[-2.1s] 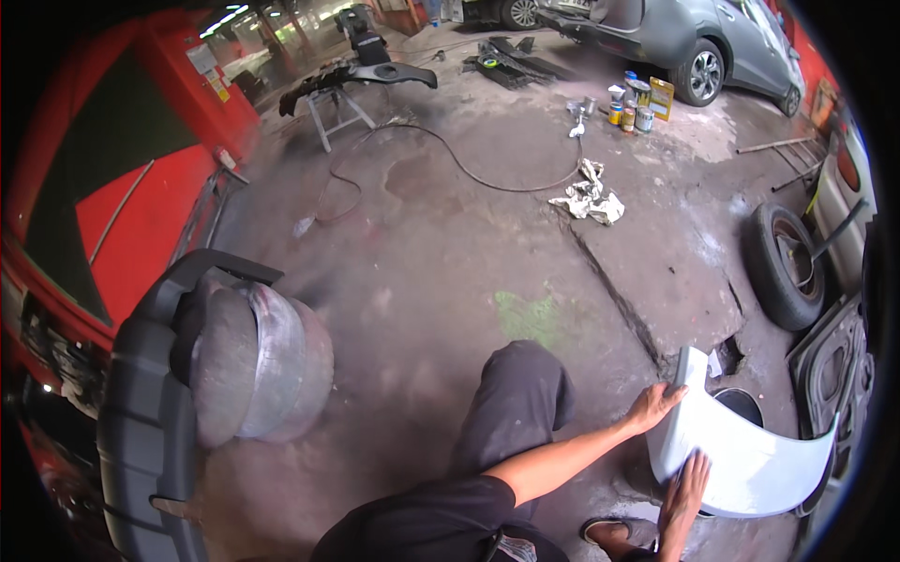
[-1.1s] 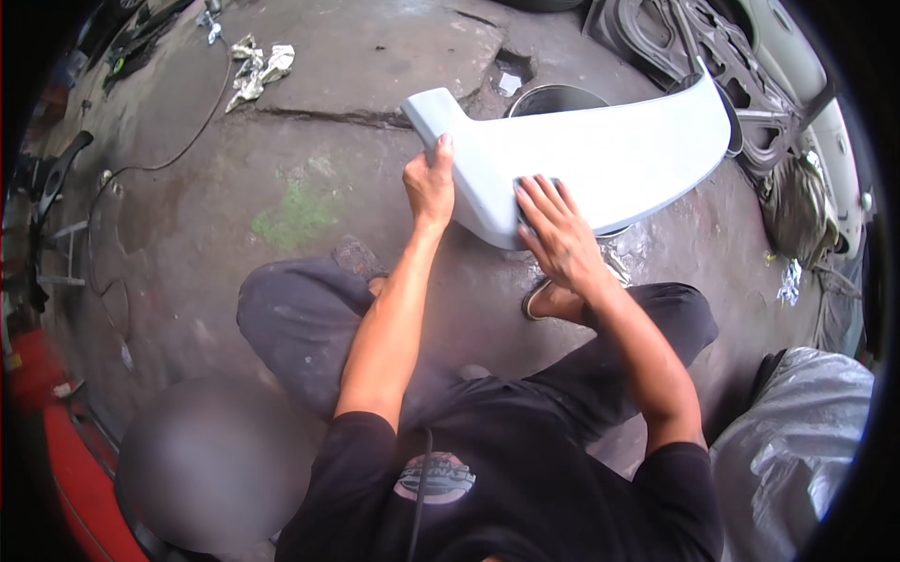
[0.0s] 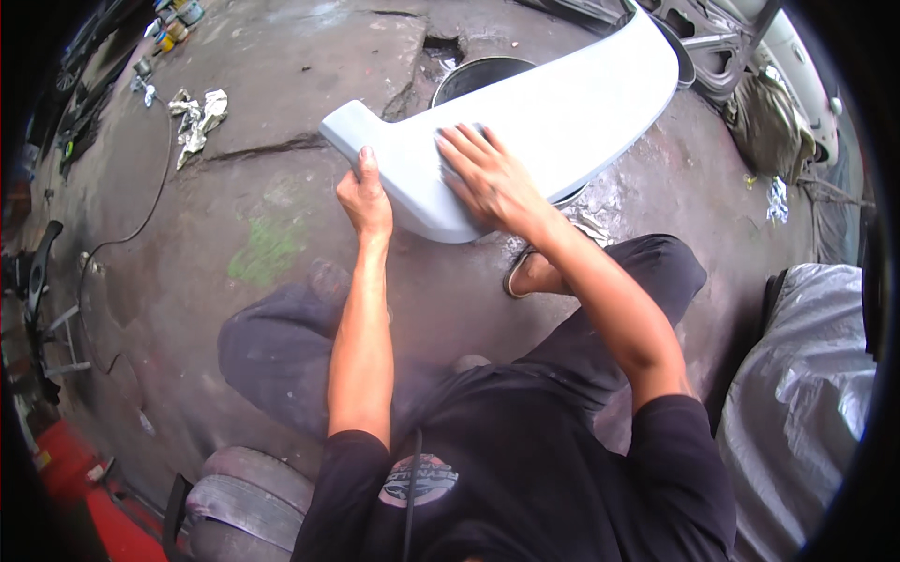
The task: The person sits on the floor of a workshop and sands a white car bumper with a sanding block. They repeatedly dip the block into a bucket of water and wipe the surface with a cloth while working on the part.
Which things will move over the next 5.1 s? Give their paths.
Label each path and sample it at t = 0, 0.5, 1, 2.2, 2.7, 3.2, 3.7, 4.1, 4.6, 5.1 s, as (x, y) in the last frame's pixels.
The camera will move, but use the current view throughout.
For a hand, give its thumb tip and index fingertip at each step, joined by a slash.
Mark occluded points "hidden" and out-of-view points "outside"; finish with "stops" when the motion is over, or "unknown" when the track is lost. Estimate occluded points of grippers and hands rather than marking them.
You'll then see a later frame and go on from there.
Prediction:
white car bumper panel: (520, 133) (516, 138) (521, 140) (520, 135) (520, 133) (528, 134) (509, 136) (534, 131) (549, 126) (529, 133)
sanding block with gray sandpaper: (464, 155) (520, 152) (580, 107) (538, 176) (513, 201) (590, 162) (601, 164) (615, 140) (647, 121) (626, 122)
left hand: (368, 148)/(380, 160) (362, 151)/(376, 167) (365, 145)/(380, 158) (347, 141)/(361, 149) (340, 136)/(353, 139) (339, 134)/(350, 142) (337, 136)/(350, 144) (330, 143)/(339, 146) stops
right hand: (453, 179)/(444, 140) (507, 171)/(504, 138) (562, 108)/(570, 85) (518, 193)/(521, 171) (494, 226)/(506, 186) (569, 168)/(591, 143) (577, 173)/(603, 147) (600, 146)/(619, 128) (630, 123)/(642, 114) (606, 128)/(609, 107)

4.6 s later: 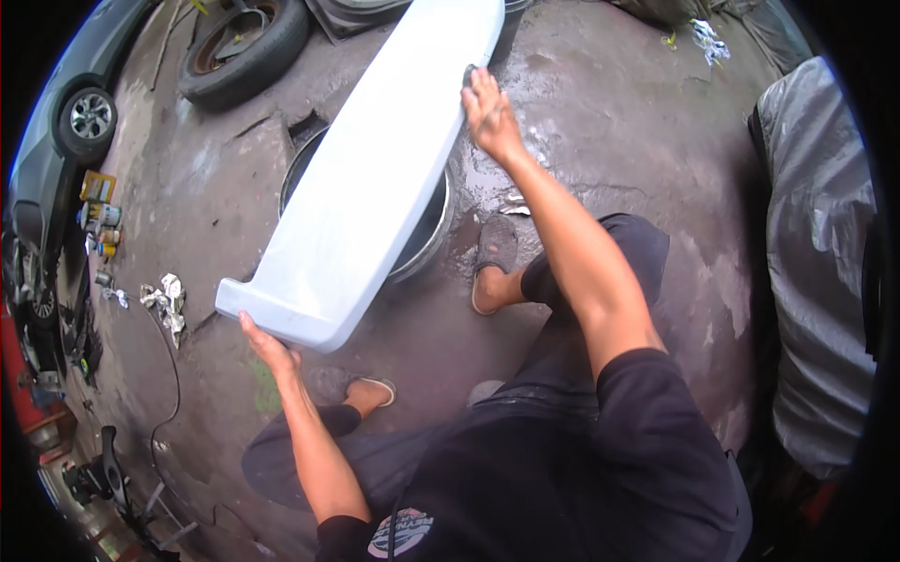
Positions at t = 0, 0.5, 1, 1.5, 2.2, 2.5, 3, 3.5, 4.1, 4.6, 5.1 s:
white car bumper panel: (382, 171) (369, 193) (356, 207) (349, 207) (331, 219) (360, 170) (355, 182) (363, 174) (359, 176) (357, 201) (356, 199)
sanding block with gray sandpaper: (475, 81) (448, 106) (399, 126) (240, 278) (264, 326) (237, 329) (235, 303) (239, 293) (229, 300) (230, 302) (270, 305)
left hand: (238, 316)/(252, 301) (240, 316)/(255, 302) (247, 314)/(269, 302) (246, 302)/(268, 283) (237, 339)/(238, 306) (241, 320)/(219, 312) (265, 290)/(229, 285) (267, 283)/(238, 272) (254, 292)/(229, 281) (253, 297)/(226, 284) (296, 302)/(268, 290)
right hand: (457, 100)/(469, 77) (432, 130)/(425, 105) (388, 149)/(386, 119) (241, 290)/(232, 272) (246, 300)/(249, 302) (285, 234)/(276, 210) unknown

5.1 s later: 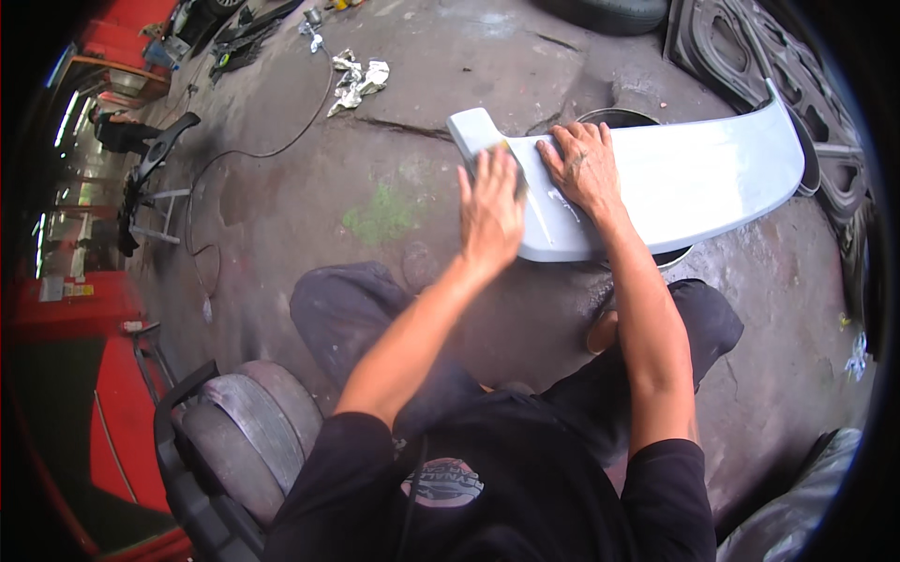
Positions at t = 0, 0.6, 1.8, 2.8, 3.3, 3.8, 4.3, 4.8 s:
sanding block with gray sandpaper: (498, 169) (452, 133) (491, 186) (487, 202) (487, 201) (484, 234) (523, 230) (540, 254)
left hand: (521, 191)/(508, 158) (460, 134)/(448, 121) (523, 211)/(498, 178) (513, 212)/(477, 187) (502, 202)/(476, 188) (480, 230)/(502, 224) (561, 252)/(523, 216) (550, 294)/(554, 251)

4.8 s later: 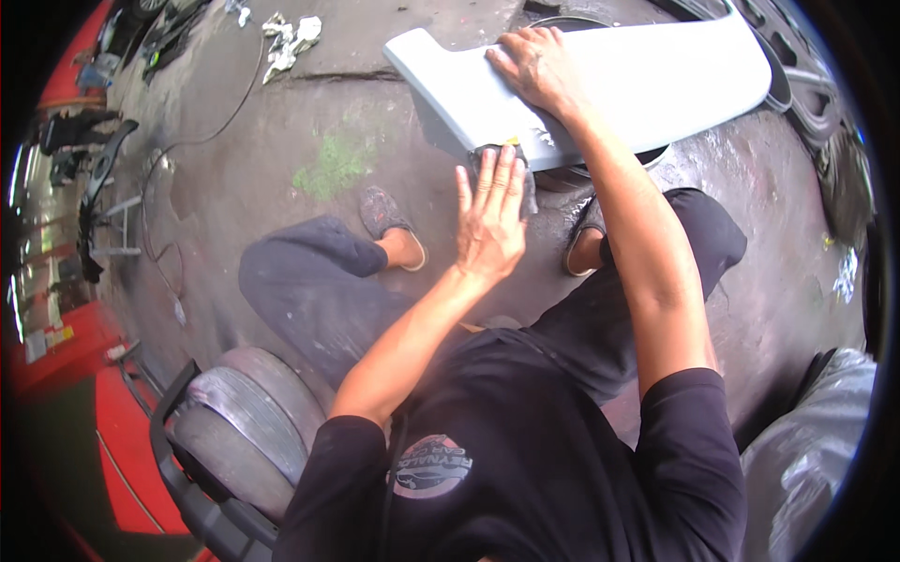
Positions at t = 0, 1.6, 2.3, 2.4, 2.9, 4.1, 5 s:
white car bumper panel: (598, 87) (592, 93) (589, 93) (582, 95) (586, 95) (590, 103) (579, 107)
sanding block with gray sandpaper: (503, 169) (457, 179) (504, 158) (503, 165) (516, 156) (518, 137) (567, 94)
left hand: (520, 212)/(519, 163) (452, 198)/(461, 177) (432, 67)/(427, 76) (432, 65)/(436, 76) (422, 78)/(429, 86) (370, 91)/(388, 99) (358, 93)/(368, 105)
right hand: (491, 52)/(506, 39) (503, 70)/(499, 49) (538, 174)/(505, 139) (541, 191)/(506, 150) (539, 178)/(522, 135) (528, 148)/(534, 110) (570, 102)/(577, 75)

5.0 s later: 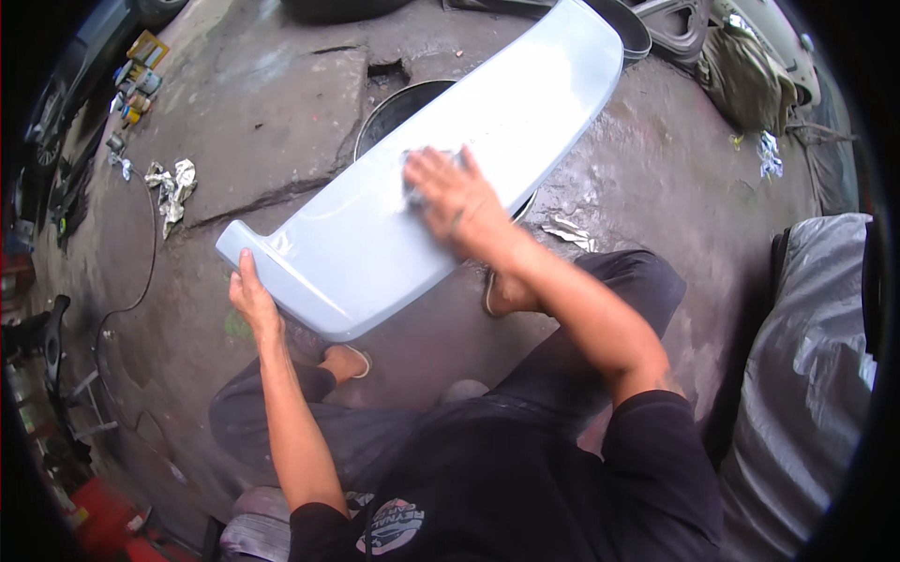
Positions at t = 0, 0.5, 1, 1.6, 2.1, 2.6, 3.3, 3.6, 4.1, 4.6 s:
white car bumper panel: (443, 183) (434, 186) (446, 184) (419, 200) (405, 200) (406, 193) (403, 197) (425, 179) (432, 179) (443, 173)
sanding block with gray sandpaper: (426, 178) hidden hidden (403, 136) (360, 173) (226, 244) (194, 276) (424, 219) (442, 160) (529, 111)
left hand: (245, 252)/(259, 254) (249, 256)/(263, 254) (256, 247)/(263, 248) (242, 247)/(251, 250) (237, 245)/(248, 248) (228, 255)/(242, 251) (229, 263)/(232, 257) (232, 250)/(252, 258) (231, 245)/(248, 248) (228, 239)/(248, 238)
right hand: (431, 185)/(429, 153) (483, 113)/(484, 89) (497, 88)/(498, 67) (400, 157)/(395, 129) (364, 191)/(348, 164) (239, 266)/(220, 227) (234, 273)/(190, 251) (432, 231)/(415, 193) (440, 180)/(439, 145) (521, 121)/(522, 102)

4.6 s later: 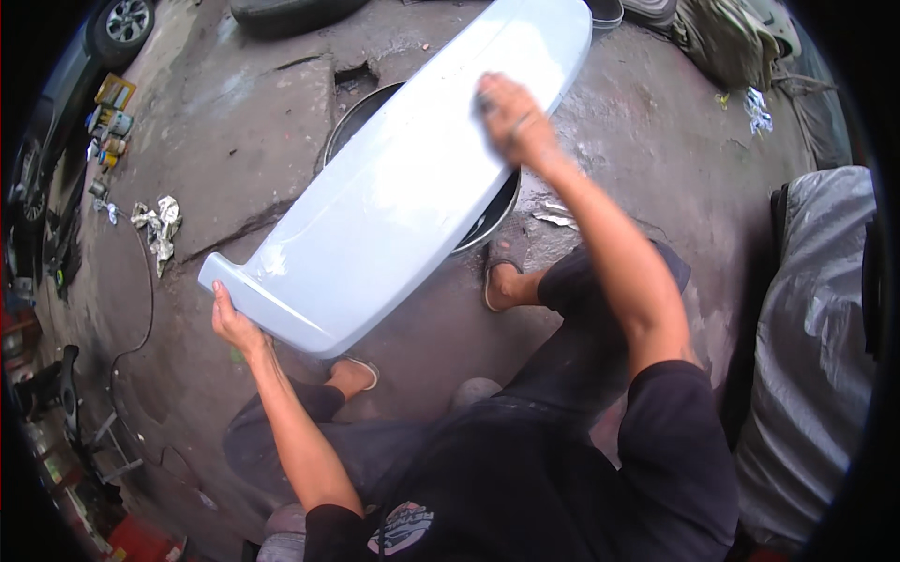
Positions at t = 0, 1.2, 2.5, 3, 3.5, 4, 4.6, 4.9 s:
white car bumper panel: (411, 183) (393, 193) (382, 209) (383, 208) (395, 193) (391, 193) (399, 191) (394, 170)
sanding block with gray sandpaper: (491, 101) (363, 301) (281, 267) (269, 261) (310, 291) (348, 319) (507, 183) (411, 270)
left hand: (213, 284)/(232, 279) (211, 266)/(229, 264) (218, 258)/(244, 266) (219, 260)/(242, 267) (215, 267)/(235, 271) (210, 267)/(230, 267) stops
right hand: (484, 114)/(482, 92) (391, 317)/(357, 290) (313, 292)/(273, 273) (288, 282)/(257, 260) (334, 298)/(306, 278) (375, 326)/(343, 296) (466, 226)/(469, 182) (414, 290)/(411, 240)

